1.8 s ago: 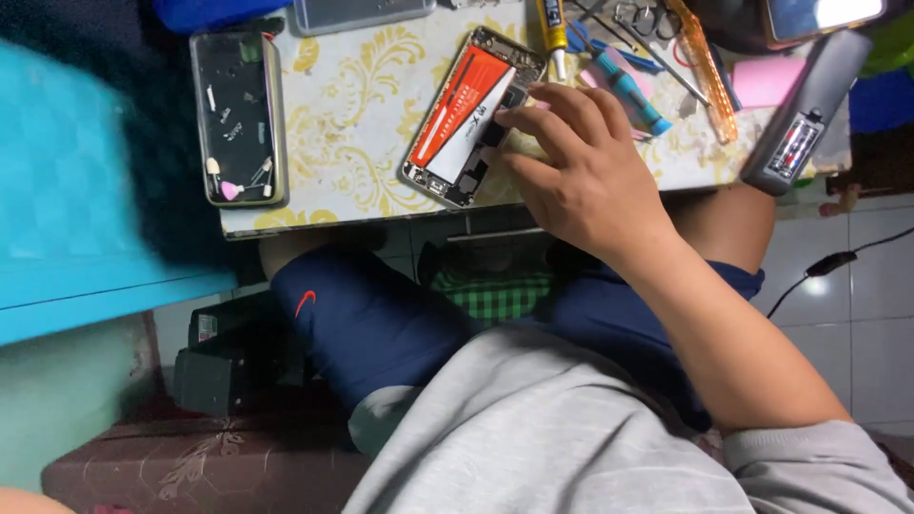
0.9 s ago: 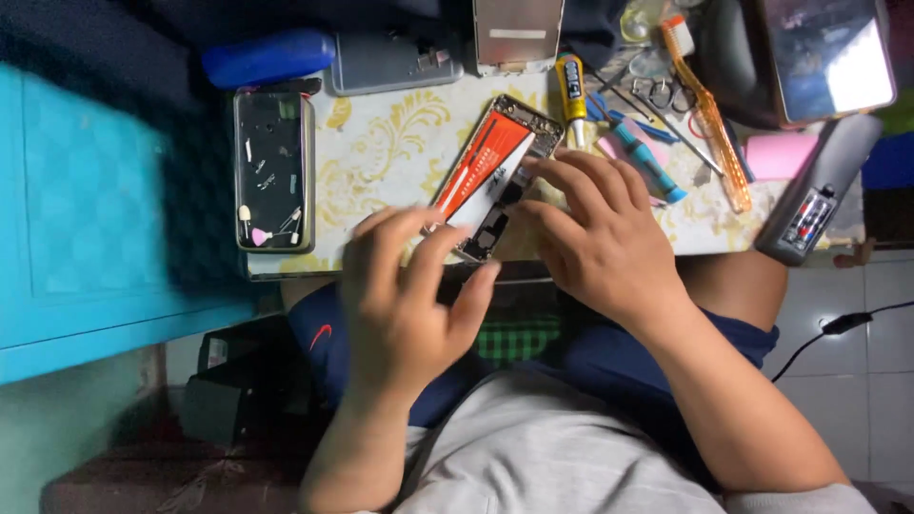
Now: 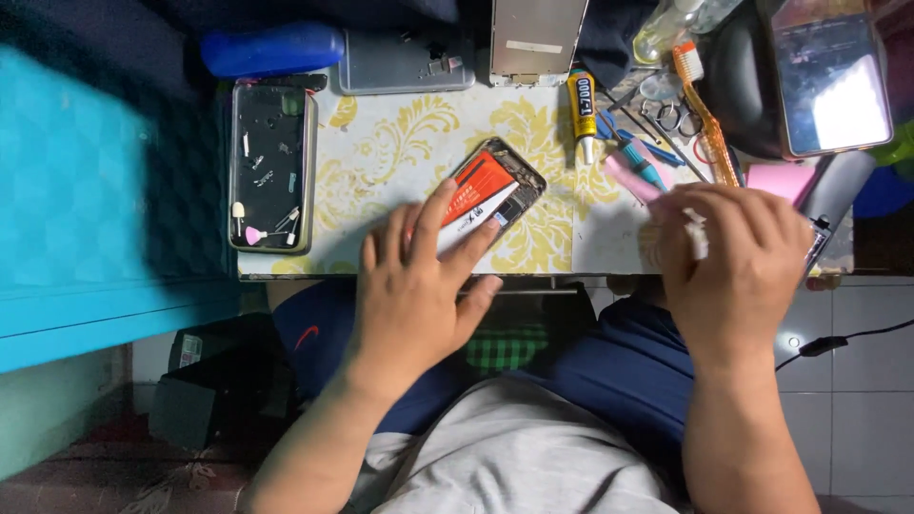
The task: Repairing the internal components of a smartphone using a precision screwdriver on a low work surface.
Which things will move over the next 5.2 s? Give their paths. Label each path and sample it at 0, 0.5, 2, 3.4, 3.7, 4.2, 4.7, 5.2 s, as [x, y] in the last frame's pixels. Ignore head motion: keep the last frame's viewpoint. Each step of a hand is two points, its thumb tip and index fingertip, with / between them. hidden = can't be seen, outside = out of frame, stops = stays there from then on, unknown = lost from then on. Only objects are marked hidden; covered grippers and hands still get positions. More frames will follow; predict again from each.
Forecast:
opened smartphone with orange battery: [473, 207] [500, 239] [533, 224] stops
teal precision screwdriver: [641, 164] [644, 167] [717, 176] [707, 166] [708, 164] [707, 164] [725, 147] [655, 186]
pink plastic pry tool: [636, 186] [657, 131] stops
left hand: [494, 282]/[495, 222] [475, 323]/[501, 251] [419, 111]/[403, 71] [391, 73]/[410, 55] [406, 95]/[421, 61] [416, 91]/[419, 67] [512, 142]/[493, 140] [529, 166]/[516, 169]
right hand: [673, 200]/[670, 202] [662, 173]/[685, 183] [727, 167]/[753, 126] [678, 175]/[768, 101] [680, 173]/[767, 100] [679, 174]/[768, 98] [669, 152]/[833, 137] [619, 182]/[734, 191]

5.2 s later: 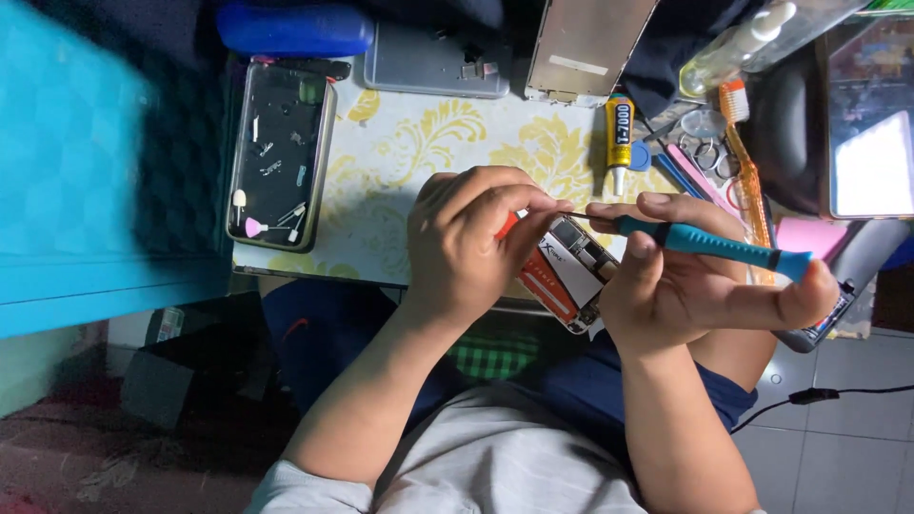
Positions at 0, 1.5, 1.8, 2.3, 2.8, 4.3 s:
opened smartphone with orange battery: [560, 264] [560, 264] [560, 264] [560, 264] [560, 264] [531, 220]
teal precision screwdriver: [697, 241] [695, 227] [695, 225] [695, 224] [692, 222] [685, 201]
left hand: [563, 200]/[548, 201] [568, 210]/[547, 198] [566, 208]/[548, 202] [561, 203]/[550, 202] [565, 204]/[550, 196] [558, 278]/[542, 189]
right hand: [656, 230]/[797, 273] [662, 217]/[797, 252] [665, 215]/[798, 248] [663, 217]/[799, 249] [654, 218]/[793, 244] [667, 204]/[747, 207]

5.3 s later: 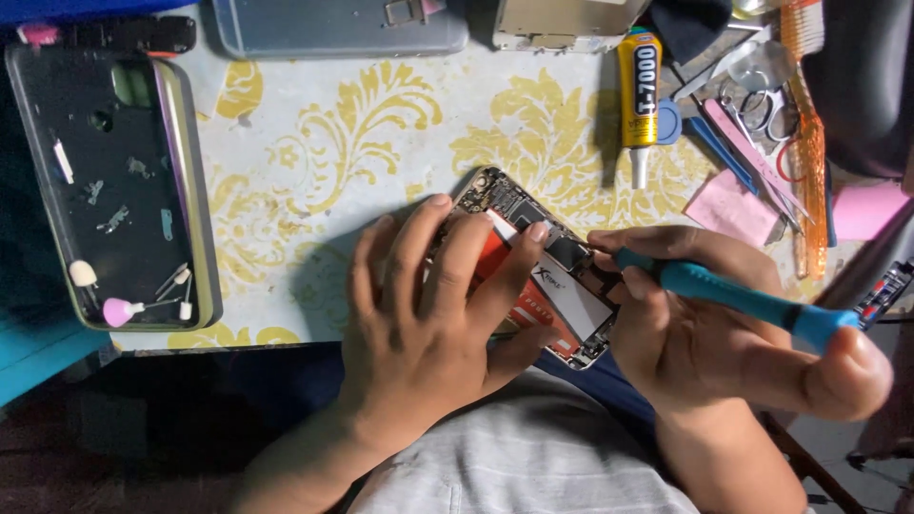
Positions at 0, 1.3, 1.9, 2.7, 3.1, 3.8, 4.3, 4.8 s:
opened smartphone with orange battery: [531, 268] [530, 276] [535, 274] [534, 274] [538, 271] [540, 266] [543, 257] [538, 248]
teal precision screwdriver: [721, 291] [678, 275] [649, 285] [648, 276] [652, 276] [733, 214] [894, 325] [886, 298]
left hand: [571, 337]/[543, 226] [555, 371]/[515, 248] [565, 362]/[507, 252] [559, 362]/[502, 254] [561, 359]/[503, 257] [559, 373]/[514, 258] [579, 372]/[528, 238] [378, 117]/[354, 43]
right hand: [662, 277]/[829, 342] [660, 265]/[713, 255] [624, 301]/[678, 245] [618, 292]/[691, 255] [615, 302]/[696, 250] [728, 226]/[735, 207] outside/[878, 271] outside/[896, 243]

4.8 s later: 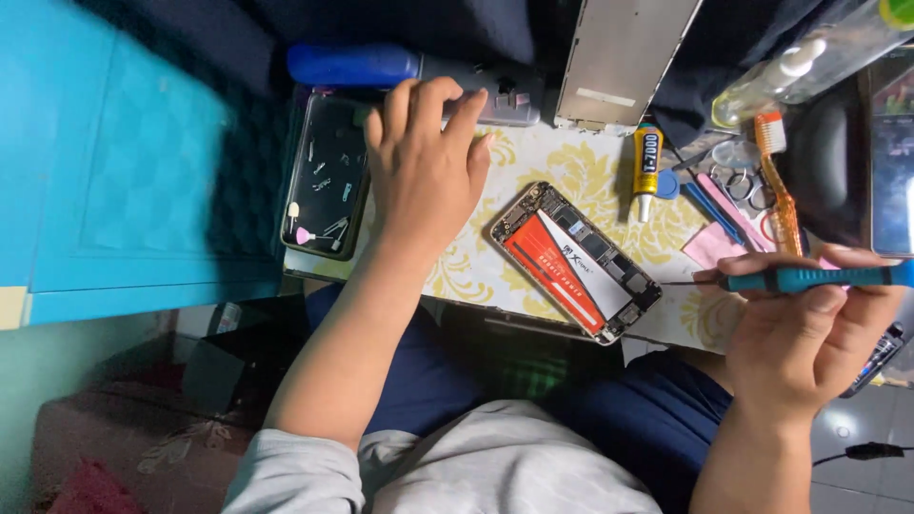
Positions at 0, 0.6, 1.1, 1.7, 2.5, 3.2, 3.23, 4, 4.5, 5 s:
teal precision screwdriver: [800, 278] [790, 277] [808, 275] [720, 261] [670, 245] [684, 242] stops
small black phone component: hidden hidden hidden hidden [493, 256] [516, 258] [517, 258] [542, 248] [490, 227] [487, 229]
left hand: [482, 141]/[479, 99] [485, 142]/[496, 108] [477, 96]/[492, 77] [506, 74]/[493, 78] [481, 254]/[480, 230] [499, 267]/[483, 247] [501, 266]/[485, 246] [500, 250]/[483, 223] [481, 266]/[467, 248] [480, 274]/[469, 242]
right hand: [832, 287]/[827, 260] [818, 297]/[832, 255] [804, 294]/[829, 254] [729, 290]/[739, 254] [654, 272]/[671, 253] [520, 269]/[534, 259] [521, 269]/[535, 259] [557, 255]/[567, 261] [498, 233]/[502, 234] [499, 234]/[495, 236]

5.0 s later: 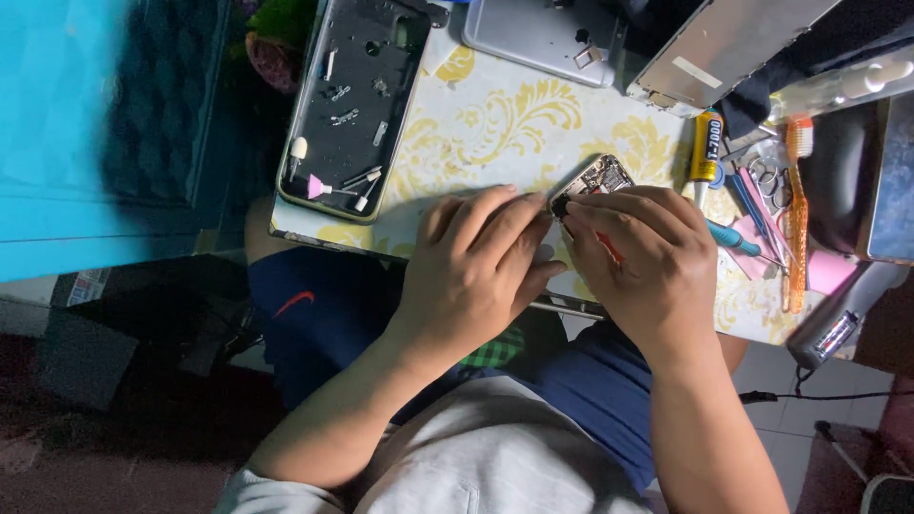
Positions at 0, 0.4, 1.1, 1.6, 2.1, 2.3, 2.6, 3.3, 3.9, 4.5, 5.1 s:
left hand: [569, 263]/[542, 221] [564, 257]/[535, 223] [565, 258]/[536, 219] [557, 251]/[545, 208] [550, 250]/[544, 201] [576, 260]/[549, 199] [577, 261]/[551, 198] [581, 264]/[553, 199] [571, 273]/[555, 222] [573, 276]/[553, 218] [567, 259]/[545, 209]
right hand: [577, 215]/[573, 216] [594, 196]/[573, 199] [601, 192]/[567, 201] [585, 197]/[565, 194] [624, 201]/[600, 195] [625, 205]/[584, 189] [626, 202]/[584, 185] [615, 202]/[584, 191] [593, 195]/[583, 193] [588, 199]/[573, 201] [582, 215]/[573, 219]

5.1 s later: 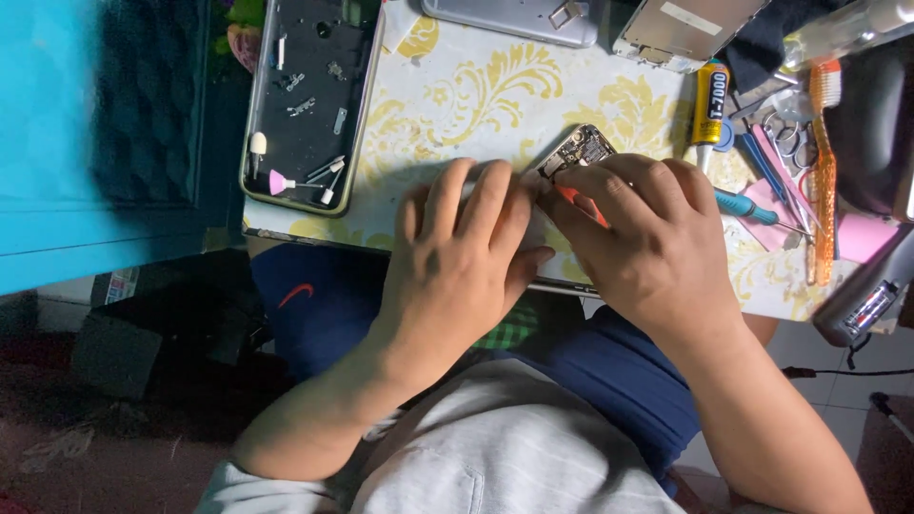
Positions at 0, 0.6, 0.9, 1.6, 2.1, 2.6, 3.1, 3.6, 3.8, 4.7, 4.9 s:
teal precision screwdriver: [734, 204] [734, 204] [773, 212] [863, 243] [869, 239] outside [840, 251] [845, 247] [834, 248] [842, 241] [844, 239]
left hand: [548, 242]/[520, 190] [556, 257]/[528, 181] [573, 250]/[545, 159] [526, 90]/[555, 16] [525, 90]/[564, 30] [645, 117]/[622, 103] [682, 201]/[678, 200] [670, 197]/[665, 199] stops
right hand: [560, 194]/[551, 198] [737, 214]/[745, 181] [772, 220]/[779, 200] [861, 254]/[875, 241] [860, 250]/[885, 239] [852, 226]/outside [756, 220]/outside [769, 225]/outside [751, 217]/outside [764, 223]/outside [768, 222]/outside

